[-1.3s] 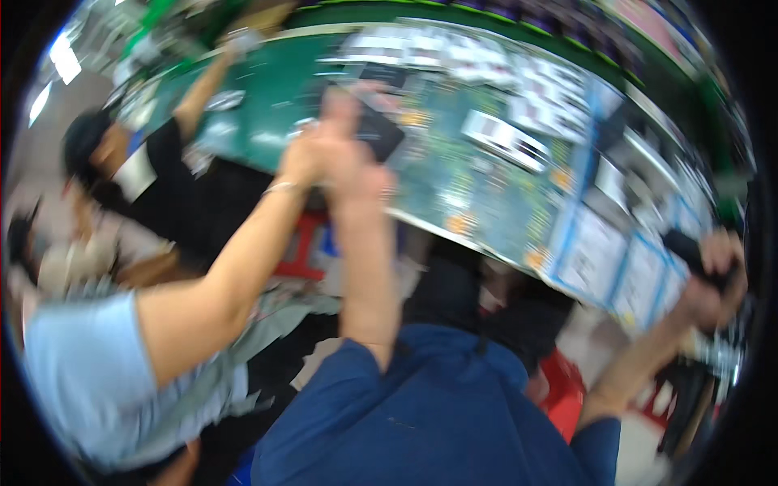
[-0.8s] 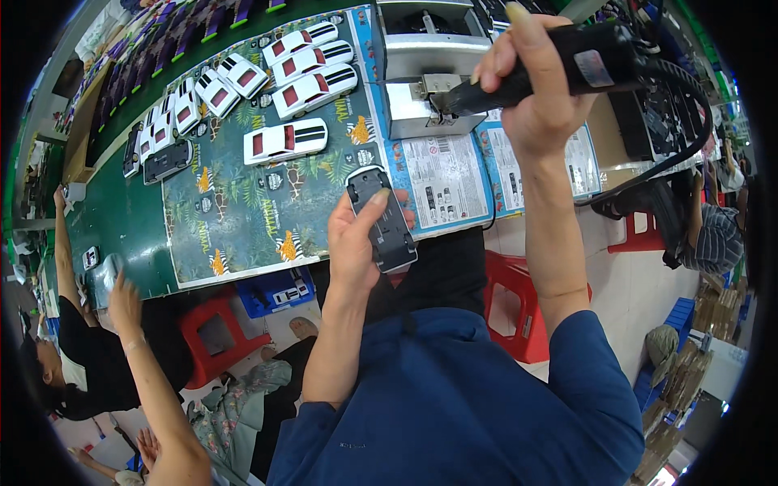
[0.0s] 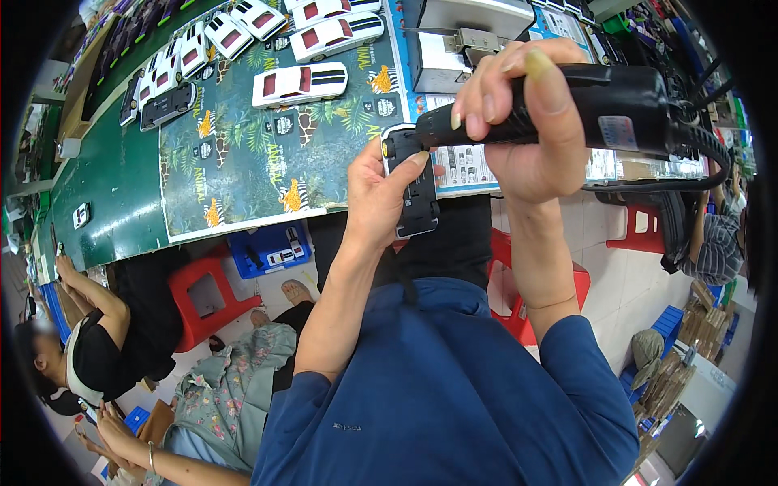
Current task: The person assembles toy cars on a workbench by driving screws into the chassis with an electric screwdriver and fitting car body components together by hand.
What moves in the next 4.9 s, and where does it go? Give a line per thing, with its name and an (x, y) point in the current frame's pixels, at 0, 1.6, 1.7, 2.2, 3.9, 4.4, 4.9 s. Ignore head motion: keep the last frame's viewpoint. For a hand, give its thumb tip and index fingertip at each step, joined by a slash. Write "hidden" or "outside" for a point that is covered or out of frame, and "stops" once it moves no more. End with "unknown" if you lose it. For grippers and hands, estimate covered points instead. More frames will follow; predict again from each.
black electric screwdriver: (559, 109) (567, 46) (565, 44) (577, 47) (529, 182) (520, 150) (522, 58)
white toy car with red interior: (410, 180) (373, 150) (371, 151) (359, 162) (378, 155) (364, 159) (408, 123)
black toy car chassis plate: (411, 181) (374, 148) (372, 149) (359, 162) (379, 155) (366, 158) (430, 119)
left hand: (424, 157)/(425, 141) (390, 156)/(373, 115) (386, 154)/(380, 120) (382, 170)/(370, 136) (379, 129)/(392, 123) (376, 136)/(389, 131) (460, 152)/(443, 103)
right hand: (546, 76)/(513, 70) (602, 25)/(583, 19) (595, 27)/(576, 13) (598, 17)/(573, 12) (447, 204)/(477, 155) (531, 183)/(508, 147) (486, 43)/(474, 11)

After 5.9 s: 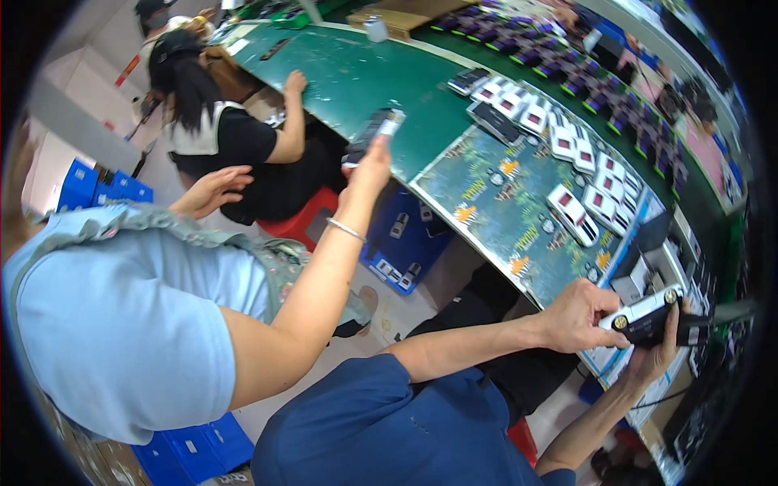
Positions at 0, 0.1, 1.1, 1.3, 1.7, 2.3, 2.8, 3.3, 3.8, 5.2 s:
black electric screwdriver: (684, 329) (682, 336) (658, 336) (657, 336) (645, 334) (645, 343) (655, 354) (653, 347) (656, 358) (659, 349)
white toy car with red interior: (642, 313) (642, 319) (621, 233) (612, 230) (636, 232) (630, 240) (510, 223) (398, 136) (493, 215) (613, 283)
black toy car chassis plate: (648, 323) (646, 328) (621, 233) (612, 230) (636, 232) (630, 240) hidden hidden hidden (613, 283)
left hand: (621, 343)/(601, 327) (618, 349)/(604, 327) (602, 193)/(637, 229) (593, 195)/(626, 226) (624, 200)/(650, 233) (619, 209)/(639, 236) (493, 230)/(519, 206) (377, 159)/(370, 128) (470, 218)/(483, 184) (597, 256)/(624, 283)
right hand: (673, 314)/(680, 296) (671, 319)/(680, 302) (625, 321)/(641, 287) (633, 323)/(646, 291) (632, 319)/(648, 283) (636, 331)/(649, 301) (657, 349)/(667, 317) (663, 344)/(672, 311) (662, 354)/(672, 323) (633, 330)/(659, 300)

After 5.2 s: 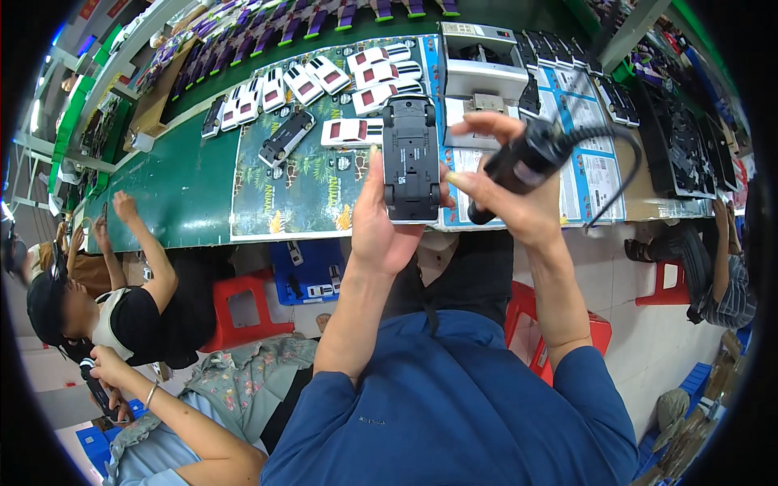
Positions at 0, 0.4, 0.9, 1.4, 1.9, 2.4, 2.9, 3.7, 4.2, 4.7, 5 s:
black electric screwdriver: (520, 168) (528, 191) (525, 189) (521, 180) (577, 164) (598, 175) (594, 161) (532, 145) (527, 169) (536, 164) (601, 102)
white toy car with red interior: (411, 160) (406, 142) (401, 139) (394, 140) (385, 159) (398, 165) (408, 178) (417, 190) (417, 189) (421, 187) (415, 185)
black toy car chassis plate: (411, 160) (406, 142) (401, 139) (394, 140) (385, 159) (398, 165) (408, 178) (419, 192) (419, 190) (422, 188) (416, 187)
left hand: (369, 158)/(423, 148) (360, 145)/(411, 128) (356, 141)/(407, 123) (349, 144)/(401, 126) (349, 161)/(394, 145) (362, 166)/(403, 150) (371, 173)/(412, 156) (400, 180)/(419, 162) (431, 189)/(420, 164) (435, 186)/(425, 163) (425, 184)/(421, 165)
right hand: (460, 184)/(467, 126) (465, 214)/(458, 159) (463, 205)/(460, 151) (465, 194)/(461, 150) (665, 173)/(564, 98) (674, 196)/(627, 131) (697, 217)/(640, 110) (584, 168)/(552, 98) (563, 167)/(535, 134) (593, 173)/(557, 129) (688, 124)/(645, 76)

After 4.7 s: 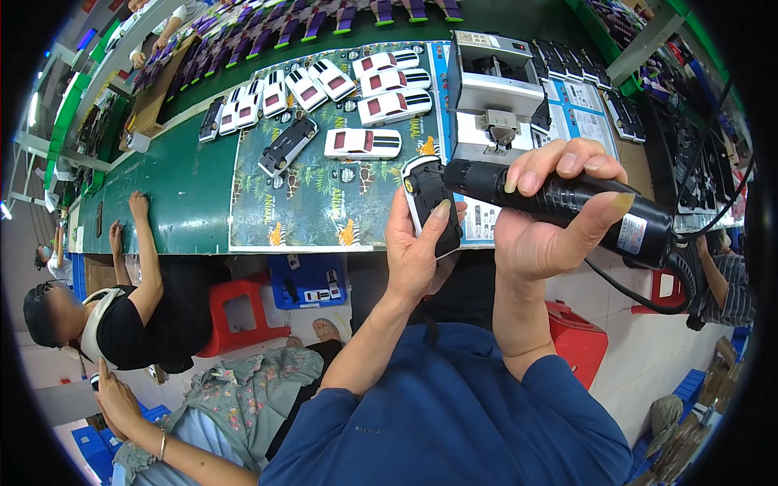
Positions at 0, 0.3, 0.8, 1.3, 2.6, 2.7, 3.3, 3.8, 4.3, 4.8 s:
black electric screwdriver: (565, 204) (624, 135) (622, 103) (565, 199) (560, 198) (566, 192) (584, 85) hidden hidden hidden
white toy car with red interior: (432, 207) (424, 204) (422, 181) (411, 173) (405, 165) (404, 164) (420, 212) (412, 225) (400, 214) (403, 223)
black toy car chassis plate: (433, 208) (426, 205) (423, 181) (412, 174) (406, 165) (405, 164) (417, 213) (411, 227) (405, 197) (431, 181)
left hand: (447, 206)/(436, 181) (435, 203)/(431, 182) (417, 172)/(424, 158) (415, 166)/(414, 149) (408, 156)/(403, 140) (406, 154)/(402, 138) (394, 196)/(418, 194) (384, 210)/(411, 191) (384, 215)/(396, 194) (378, 216)/(393, 195)
right hand: (623, 220)/(588, 167) (710, 165)/(672, 110) (686, 98)/(657, 84) (621, 192)/(571, 151) (588, 196)/(565, 148) (616, 186)/(578, 142) (634, 88)/(624, 76) (532, 179)/(538, 154) (385, 201)/(397, 173) (407, 187)/(414, 170)

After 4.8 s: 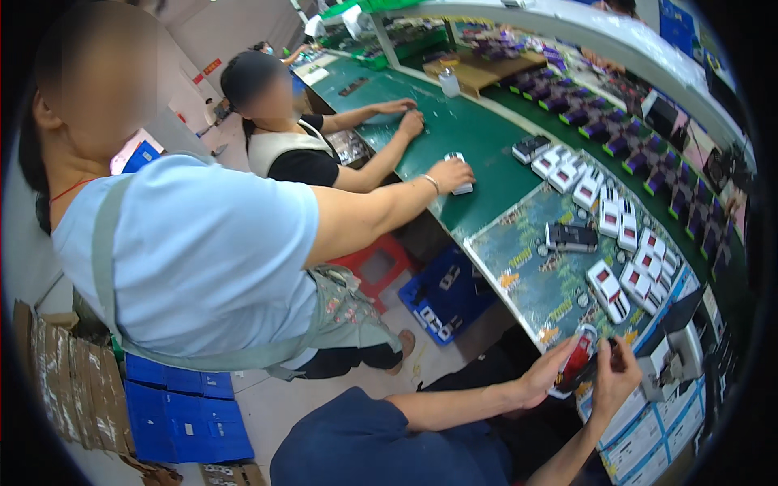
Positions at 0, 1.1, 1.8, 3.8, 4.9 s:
white toy car with red interior: (576, 361) (564, 335) (559, 336) (565, 339) (565, 345)
black toy car chassis plate: (617, 357) (612, 339) stops
toy car axle with black wheels: hidden (595, 362) hidden (593, 389) (573, 394)
left hand: (574, 341)/(589, 338) (534, 305)/(576, 316) (508, 326)/(563, 305) (525, 310)/(572, 311) (572, 338)/(579, 327)
right hand: (605, 346)/(615, 339) (577, 370)/(612, 360) (544, 377)/(584, 366) (581, 387)/(602, 367) (563, 381)/(569, 375)

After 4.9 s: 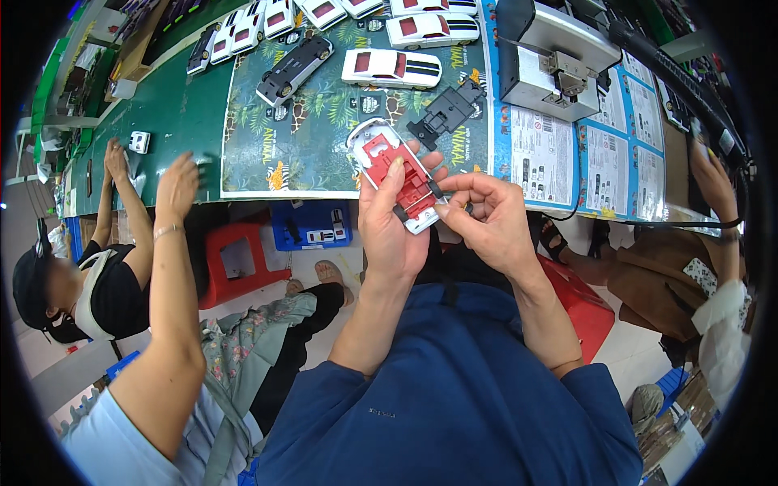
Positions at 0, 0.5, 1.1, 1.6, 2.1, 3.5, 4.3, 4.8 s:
white toy car with red interior: (396, 176) (419, 182) (405, 181) (407, 184) (408, 185) (416, 203) (431, 209) (432, 212)
toy car axle with black wheels: (469, 207) hidden hidden hidden (477, 205) (416, 154) (425, 178) (427, 182)
left hand: (392, 165)/(392, 141) (414, 173)/(425, 157) (396, 171)/(410, 152) (399, 177)/(412, 158) (404, 173)/(411, 153) (426, 192)/(425, 170) (439, 201)/(441, 181) (440, 204)/(439, 181)
right hand: (441, 210)/(442, 193) (457, 208)/(458, 202) (430, 224)/(432, 198) (430, 224)/(431, 204) (441, 206)/(451, 203) (442, 155)/(390, 120) (455, 188)/(444, 153) (439, 185)/(439, 177)

